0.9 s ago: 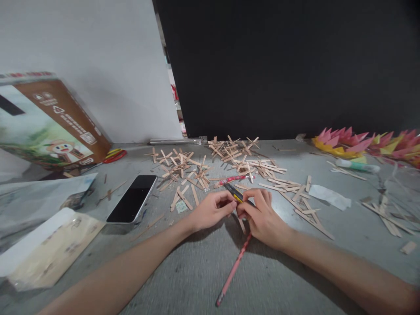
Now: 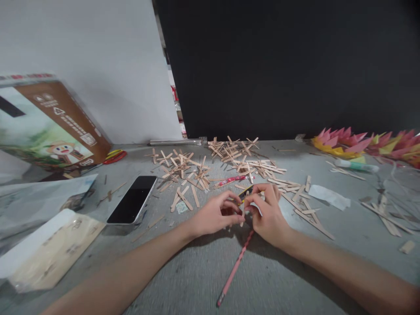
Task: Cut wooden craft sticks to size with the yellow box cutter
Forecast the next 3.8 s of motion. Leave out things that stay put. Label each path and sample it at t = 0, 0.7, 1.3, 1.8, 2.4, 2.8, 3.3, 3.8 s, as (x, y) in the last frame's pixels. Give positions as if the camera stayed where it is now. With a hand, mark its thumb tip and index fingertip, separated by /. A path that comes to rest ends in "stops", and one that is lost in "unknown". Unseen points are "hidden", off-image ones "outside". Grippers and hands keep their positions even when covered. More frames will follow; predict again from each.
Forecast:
yellow and black box cutter: (245, 195) (245, 197) (242, 199) (246, 191) (255, 208) (248, 196) (246, 199) (248, 195)
wooden craft stick: (242, 214) (239, 202) (226, 189) (219, 181) (222, 182) (219, 177) (222, 179) (223, 180)
left hand: (246, 221)/(240, 206) (241, 210)/(239, 206) (236, 197)/(231, 194) (224, 186)/(224, 181) (227, 188)/(230, 185) (223, 184)/(224, 195) (224, 185)/(225, 197) (225, 186)/(226, 198)
right hand: (254, 204)/(248, 208) (246, 202)/(245, 209) (247, 194)/(238, 191) (246, 195)/(243, 192) (246, 208)/(245, 202) (247, 202)/(239, 186) (246, 204)/(234, 188) (248, 201)/(240, 184)

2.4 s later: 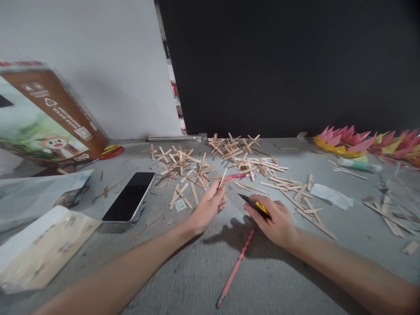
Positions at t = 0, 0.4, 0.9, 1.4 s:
yellow and black box cutter: (257, 207) (249, 195) (247, 197) (250, 193)
left hand: (228, 186)/(231, 183) (224, 182)/(224, 193) (224, 183)/(225, 195) (226, 184)/(226, 196)
right hand: (247, 206)/(246, 201) (248, 201)/(240, 185) (247, 203)/(235, 186) (250, 199)/(242, 182)

